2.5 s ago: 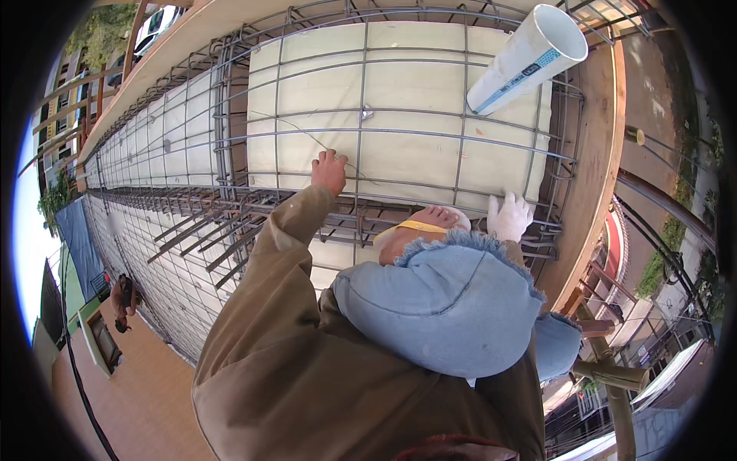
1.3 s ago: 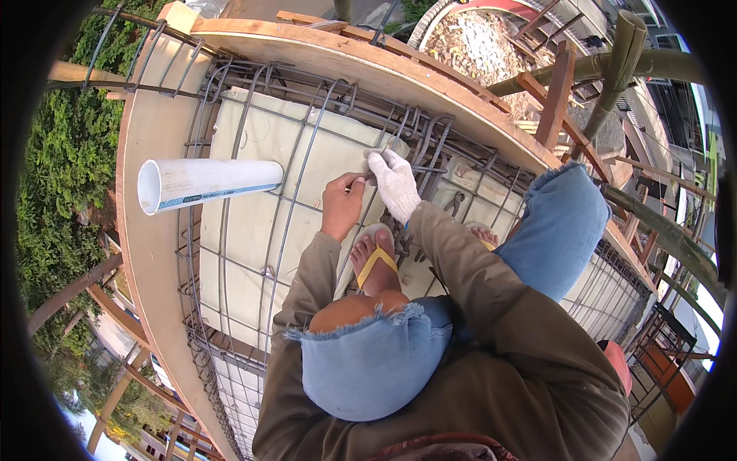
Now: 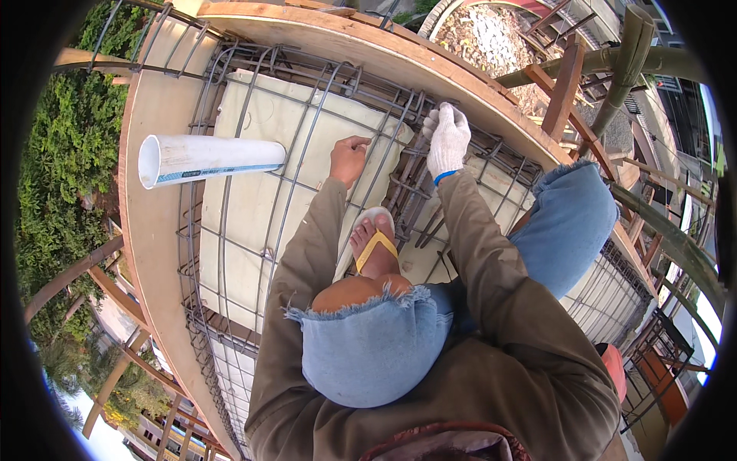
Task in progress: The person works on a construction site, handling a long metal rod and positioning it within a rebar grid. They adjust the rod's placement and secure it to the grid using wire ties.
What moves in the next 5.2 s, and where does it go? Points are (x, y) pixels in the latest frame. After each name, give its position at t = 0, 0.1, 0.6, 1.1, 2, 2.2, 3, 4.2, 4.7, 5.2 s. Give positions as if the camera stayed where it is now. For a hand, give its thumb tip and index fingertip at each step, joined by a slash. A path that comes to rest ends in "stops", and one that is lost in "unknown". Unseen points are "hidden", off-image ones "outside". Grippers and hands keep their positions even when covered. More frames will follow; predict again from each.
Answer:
thin metal tie wire: (380, 137) (383, 133) (387, 130) (386, 133) (348, 141) (336, 141) (348, 137) (365, 127) (357, 121) (382, 115)
left hand: (363, 145)/(368, 141) (366, 140)/(371, 136) (371, 132)/(375, 129) (367, 132)/(374, 132) (331, 150)/(337, 147) (317, 152)/(324, 149) (330, 153)/(337, 149) (359, 136)/(364, 131) (344, 132)/(346, 131) (371, 119)/(374, 120)
right hand: (447, 106)/(440, 106) (446, 105)/(441, 105) (440, 106)/(437, 103) (432, 111)/(430, 106) (371, 132)/(366, 112) (356, 137)/(357, 127) (363, 128)/(370, 124) (378, 115)/(390, 115) (406, 95)/(417, 88) (441, 91)/(445, 91)

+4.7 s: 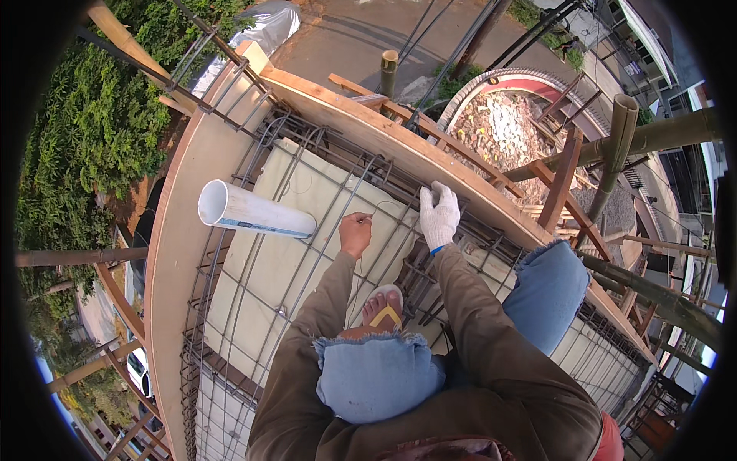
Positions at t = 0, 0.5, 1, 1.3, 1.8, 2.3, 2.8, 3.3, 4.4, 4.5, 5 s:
thin metal tie wire: (381, 207) (402, 205) (416, 209) (418, 210) (423, 205) (430, 204) (454, 194) (469, 191) (420, 233) stops
long-handled steel pincers: (432, 310) (432, 310) (432, 310) (432, 310) (432, 310) (432, 310) (432, 310) (432, 310) (432, 310) (432, 310) (456, 285)
left hand: (369, 216)/(371, 215) (393, 207)/(395, 208) (408, 211)/(412, 210) (408, 211)/(412, 210) (419, 204)/(418, 209) (432, 195)/(432, 199) (448, 180)/(450, 188) (472, 194)/(466, 191) (413, 234)/(415, 235) (413, 234)/(413, 239) (413, 233)/(411, 245)
right hand: (426, 190)/(436, 185) (455, 189)/(458, 189) (435, 207)/(441, 192) (433, 204)/(438, 195) (427, 206)/(431, 204) (426, 209)/(430, 208) (432, 191)/(437, 191) (423, 199)/(427, 197) (452, 275)/(466, 287) (446, 282)/(463, 295) (455, 297)/(464, 293)

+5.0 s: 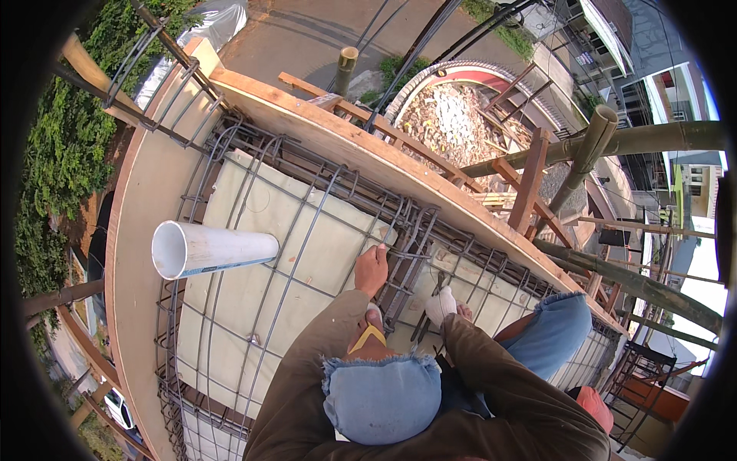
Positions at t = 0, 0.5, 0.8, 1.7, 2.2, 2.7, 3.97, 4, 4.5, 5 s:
thin metal tie wire: (387, 239) (390, 237) (394, 223) (400, 218) (400, 215) (399, 213) hidden hidden hidden hidden
long-handled steel pincers: (435, 296) (474, 256) (456, 244) (421, 222) (410, 221) (397, 227) (437, 238) (438, 239) (442, 233) (437, 249)
left hand: (382, 244)/(380, 256) (385, 245)/(383, 246) (393, 230)/(387, 220) (398, 223)/(395, 213) (399, 221)/(398, 213) (399, 220)/(398, 211) (435, 230)/(435, 221) (434, 232)/(435, 223) (436, 235)/(437, 226) (431, 242)/(434, 233)
right hand: (426, 300)/(435, 295) (470, 269)/(472, 263) (461, 250)/(456, 258) (452, 221)/(456, 216) (442, 217)/(445, 215) (433, 224)/(433, 218) (454, 243)/(460, 231) (453, 244)/(459, 235) (446, 249)/(460, 230) (434, 247)/(442, 256)

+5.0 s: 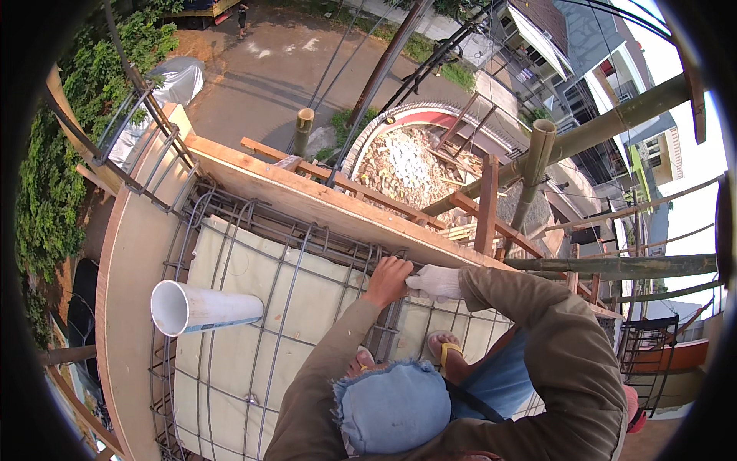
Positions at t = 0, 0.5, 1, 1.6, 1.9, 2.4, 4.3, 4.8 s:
right hand: (409, 284)/(419, 291) (421, 279)/(427, 268) (416, 289)/(425, 269) (427, 276)/(428, 266) (420, 288)/(427, 283) (422, 283)/(429, 273) (413, 286)/(419, 303) (410, 286)/(414, 303)

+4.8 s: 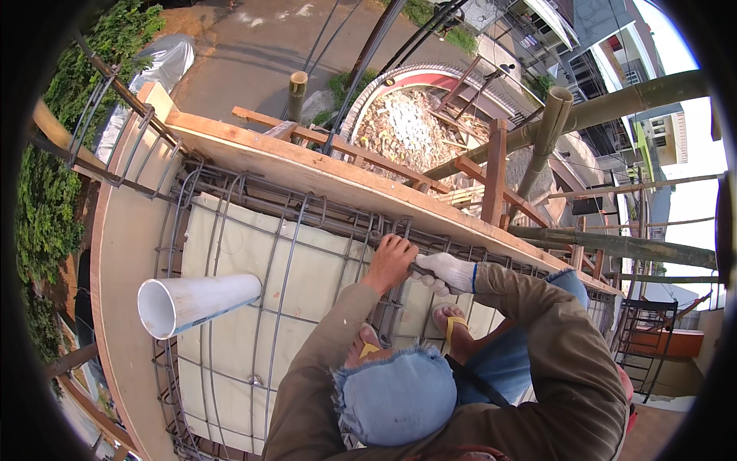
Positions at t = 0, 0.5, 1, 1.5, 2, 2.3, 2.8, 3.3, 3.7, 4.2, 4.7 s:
thin metal tie wire: hidden hidden (378, 244) (375, 245) (374, 246) (374, 255) (361, 255) (349, 254) (349, 254) (344, 247) (334, 265)
long-handled steel pincers: (418, 269) (413, 260) (411, 263) (418, 250) (413, 264) (414, 263) (414, 260) (406, 256) (411, 253) (428, 296) (433, 293)
left hand: (408, 258)/(410, 253) (394, 257)/(397, 239) (389, 239)/(400, 240) (388, 234)/(400, 228) (387, 234)/(398, 236) (394, 249)/(402, 248) (368, 254)/(378, 253) (353, 256)/(362, 264) (353, 255)/(363, 263) (345, 249)/(359, 251) (303, 247)/(317, 251)
right hand: (415, 258)/(419, 276) (413, 277)/(421, 281) (423, 260)/(420, 264) (431, 257)/(433, 235) (418, 266)/(417, 282) (429, 271)/(420, 267) (436, 273)/(423, 264) (423, 272)/(423, 259) (425, 279)/(425, 271) (428, 305)/(439, 288) (383, 308)/(378, 304)

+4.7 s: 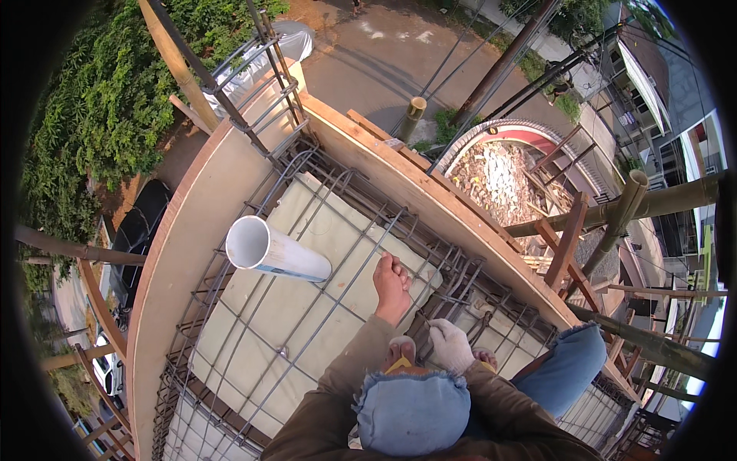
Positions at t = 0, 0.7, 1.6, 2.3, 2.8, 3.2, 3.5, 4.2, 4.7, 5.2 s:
thin metal tie wire: (405, 277) (376, 290) (370, 299) (366, 295) (383, 284) (382, 279) (380, 279) (385, 286) (366, 236) (373, 254)
left hand: (385, 251)/(395, 260) (336, 240)/(347, 257) (318, 240)/(328, 247) (315, 239)/(319, 238) (318, 228)/(322, 224) (324, 224)/(326, 216) (322, 224)/(322, 214) (365, 239)/(367, 231) (358, 243)/(358, 239) (373, 256)/(365, 266)
right hand: (433, 330)/(429, 326) (422, 335)/(418, 333) (411, 339)/(408, 337) (410, 334)/(404, 332) (421, 319)/(417, 313) (420, 318)/(414, 310) (419, 320)/(409, 314) (415, 329)/(411, 323) (409, 327)/(408, 315) (412, 313)/(411, 303)

